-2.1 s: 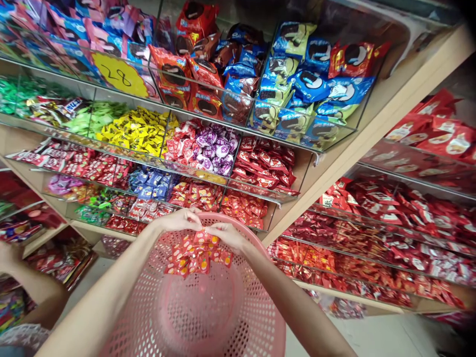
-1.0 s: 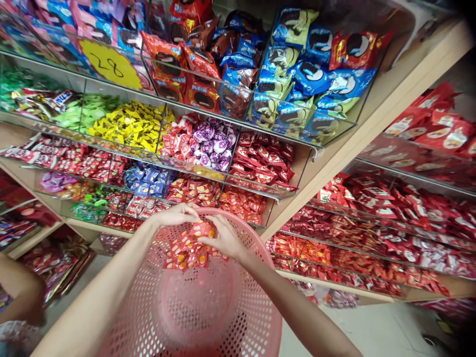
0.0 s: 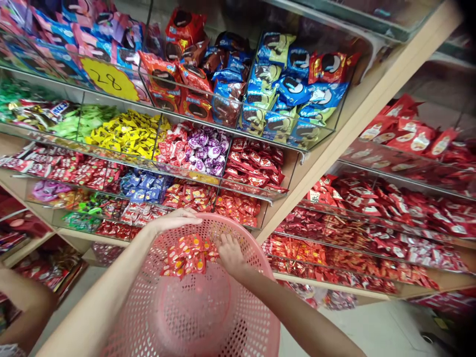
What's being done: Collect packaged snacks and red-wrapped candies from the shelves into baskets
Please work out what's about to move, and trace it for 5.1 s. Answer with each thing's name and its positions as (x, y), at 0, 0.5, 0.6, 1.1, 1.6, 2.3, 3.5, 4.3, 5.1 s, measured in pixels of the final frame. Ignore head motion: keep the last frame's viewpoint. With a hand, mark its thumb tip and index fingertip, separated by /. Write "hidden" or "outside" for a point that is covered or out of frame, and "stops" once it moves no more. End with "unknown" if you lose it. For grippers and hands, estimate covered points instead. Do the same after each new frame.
red-wrapped candy with yellow spots: hidden hidden hidden (226, 210) (233, 210) (203, 233) (208, 236) (210, 233) (218, 254)
left hand: (203, 222)/(199, 230) (197, 221)/(197, 217) (197, 223)/(197, 214) (194, 223)/(194, 217) (196, 222)/(200, 213) (195, 229)/(194, 233) (201, 231)/(196, 231) (206, 228)/(203, 230) (205, 226)/(205, 227)
right hand: (219, 255)/(215, 241) (226, 238)/(227, 232) (236, 223)/(234, 218) (225, 214)/(224, 215) (237, 210)/(239, 212) (209, 232)/(206, 231) (217, 230)/(213, 238) (207, 246)/(215, 221) (217, 265)/(217, 249)

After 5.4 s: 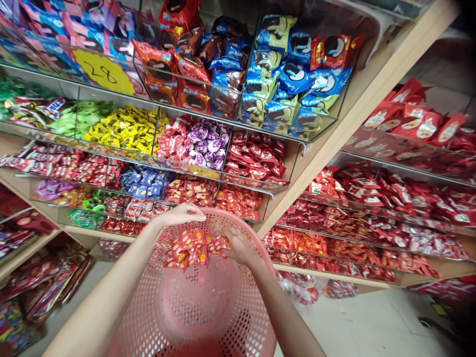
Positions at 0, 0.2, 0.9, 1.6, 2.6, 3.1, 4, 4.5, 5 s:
pink perforated plastic basket: (195, 294) (195, 293) (194, 292) (194, 293) (196, 287) (194, 286) (197, 283) (192, 296) (193, 295)
red-wrapped candy with yellow spots: hidden hidden hidden hidden hidden (235, 205) (230, 209) (202, 222) (204, 223)
left hand: (206, 219)/(206, 220) (207, 219)/(207, 220) (207, 219)/(206, 220) (207, 219)/(206, 220) (201, 217)/(200, 220) (195, 218)/(196, 221) (200, 216)/(199, 219) (197, 222)/(194, 226) (199, 224)/(194, 227)
right hand: (225, 250)/(222, 237) (226, 247)/(223, 235) (218, 247)/(216, 234) (215, 252)/(213, 229) (244, 207)/(241, 203) (235, 208)/(233, 205) (238, 203)/(236, 206) (206, 225)/(212, 225) (212, 214)/(210, 218)

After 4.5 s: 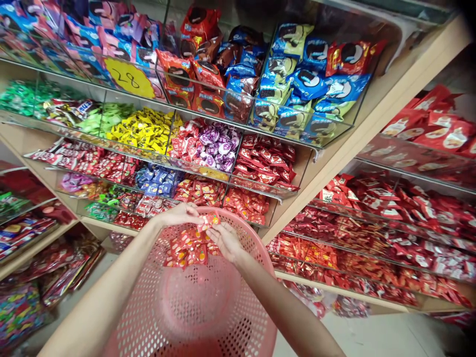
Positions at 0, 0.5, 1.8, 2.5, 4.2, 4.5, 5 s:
pink perforated plastic basket: (195, 295) (196, 293) (198, 295) (196, 296) (196, 289) (197, 279) (200, 276)
red-wrapped candy with yellow spots: (208, 222) (210, 223) (208, 226) (206, 224) hidden (199, 251) hidden
right hand: (212, 225)/(218, 226) (219, 215)/(216, 218) (205, 220)/(205, 220) (205, 226)/(204, 217) unknown

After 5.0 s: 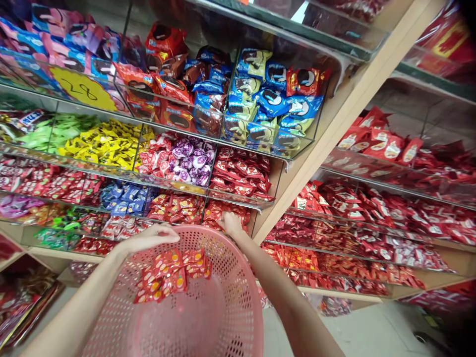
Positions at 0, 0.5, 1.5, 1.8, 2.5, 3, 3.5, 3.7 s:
pink perforated plastic basket: (175, 309) (172, 311) (168, 335) (171, 335) (171, 333) stops
red-wrapped candy with yellow spots: hidden (227, 219) (174, 247) (179, 249) (188, 239) (197, 253) (196, 257) (195, 259)
left hand: (179, 239)/(179, 241) (177, 237)/(178, 240) (178, 240)/(175, 248) (184, 241)/(171, 250) (182, 242)/(181, 247) stops
right hand: (220, 220)/(222, 220) (226, 218)/(226, 218) (182, 246)/(185, 243) (187, 238)/(188, 242) (189, 253)/(191, 226) (197, 261)/(200, 244) (196, 260)/(199, 246) (192, 260)/(199, 247)

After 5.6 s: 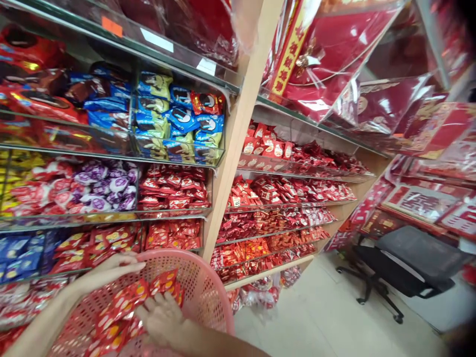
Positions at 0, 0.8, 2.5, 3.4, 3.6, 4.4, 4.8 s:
pink perforated plastic basket: (145, 327) outside outside outside outside outside outside
red-wrapped candy with yellow spots: hidden hidden hidden (129, 293) (123, 297) (139, 288) (163, 285)
left hand: (145, 265)/(133, 279) (132, 270)/(117, 284) (109, 285)/(90, 301) (119, 272)/(113, 289) (116, 283)/(99, 303) (133, 279)/(122, 294) (133, 272)/(130, 288)
right hand: (135, 346)/(139, 312) (160, 330)/(157, 320) unknown

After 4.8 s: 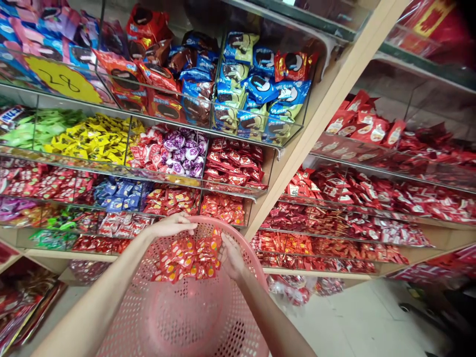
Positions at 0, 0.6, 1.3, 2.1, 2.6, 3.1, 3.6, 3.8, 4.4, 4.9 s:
pink perforated plastic basket: (184, 301) (186, 300) (183, 301) (183, 301) (186, 297) (188, 304) (198, 312) (201, 305) (202, 295) (202, 295)
red-wrapped candy with yellow spots: (216, 242) (220, 251) (198, 268) (195, 265) hidden hidden hidden hidden hidden hidden
left hand: (197, 225)/(193, 235) (200, 224)/(196, 233) (194, 223)/(189, 233) (192, 222)/(189, 232) (193, 225)/(184, 234) (200, 223)/(188, 235) (212, 227)/(200, 236) (215, 223)/(204, 231) (206, 221)/(200, 217) (195, 225)/(193, 223)
right hand: (222, 233)/(220, 235) (219, 236)/(213, 238) (194, 288)/(192, 260) (195, 275)/(193, 261) (196, 276)/(196, 261) (201, 280)/(204, 263) (211, 284)/(213, 268) (214, 279)/(215, 265) (204, 274)/(210, 257) (201, 273)/(203, 263)

